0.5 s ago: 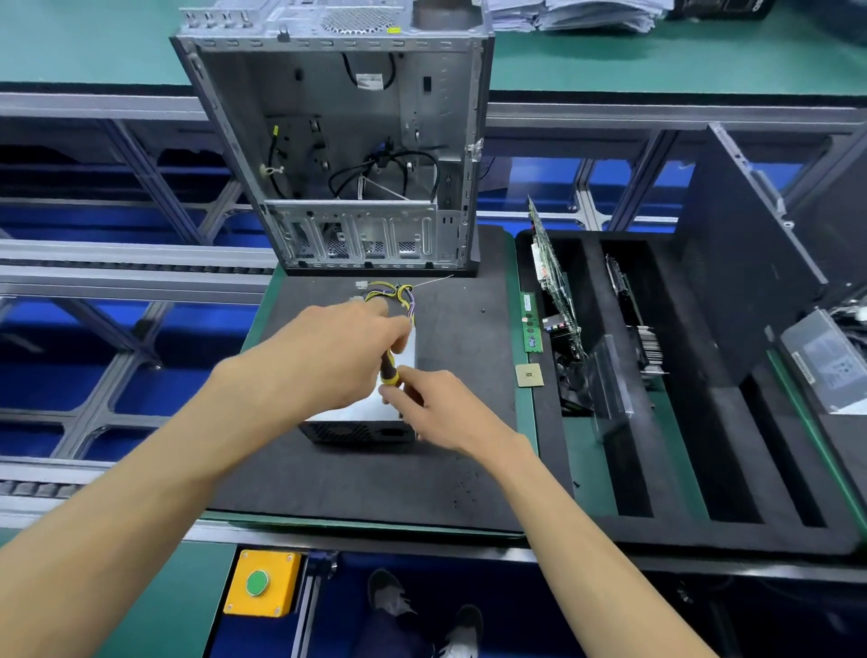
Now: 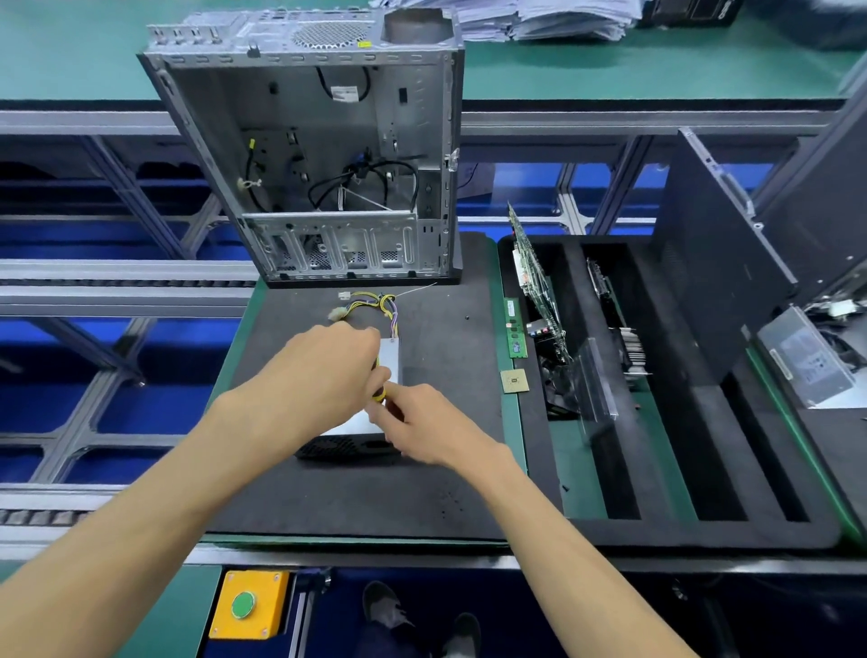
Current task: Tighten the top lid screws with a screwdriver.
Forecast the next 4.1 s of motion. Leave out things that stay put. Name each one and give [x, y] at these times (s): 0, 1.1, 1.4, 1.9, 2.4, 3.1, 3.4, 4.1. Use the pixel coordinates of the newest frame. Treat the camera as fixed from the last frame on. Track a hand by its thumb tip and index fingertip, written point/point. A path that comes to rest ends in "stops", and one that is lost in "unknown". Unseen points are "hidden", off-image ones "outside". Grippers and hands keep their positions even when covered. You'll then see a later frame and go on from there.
yellow and black screwdriver: [379, 387] [388, 387] [383, 397] [387, 377] [382, 382] [383, 385] [399, 310] [590, 471]
left hand: [381, 359]/[356, 362] [399, 357]/[368, 363] [409, 347]/[349, 375] [412, 347]/[364, 332] [393, 354]/[387, 351] [394, 364]/[387, 363] [408, 283]/[405, 281] [553, 439]/[561, 434]
right hand: [369, 399]/[385, 419] [372, 402]/[381, 431] [373, 405]/[377, 432] [378, 397]/[382, 431] [372, 400]/[381, 433] [373, 400]/[386, 435] [414, 363]/[400, 369] [618, 492]/[605, 496]

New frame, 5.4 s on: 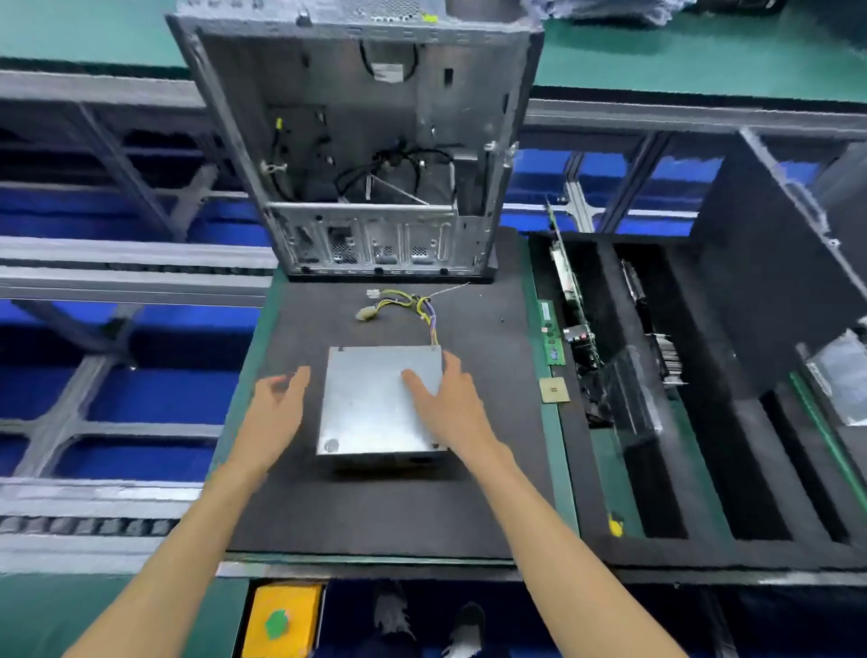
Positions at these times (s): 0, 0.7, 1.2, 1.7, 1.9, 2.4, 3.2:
gray metal power supply unit: [382, 403] [391, 382] [428, 369] [442, 373] [405, 368] [364, 337] [340, 329]
left hand: [305, 370]/[293, 382] [372, 357]/[360, 313] [384, 363]/[411, 365] [393, 309]/[411, 314] [390, 315]/[392, 341] [325, 342]/[339, 347] [309, 319]/[325, 330]
right hand: [407, 368]/[445, 349] [436, 356]/[459, 352] [461, 351]/[433, 351] [468, 360]/[431, 360] [450, 330]/[457, 348] [404, 321]/[423, 301] [383, 318]/[398, 300]

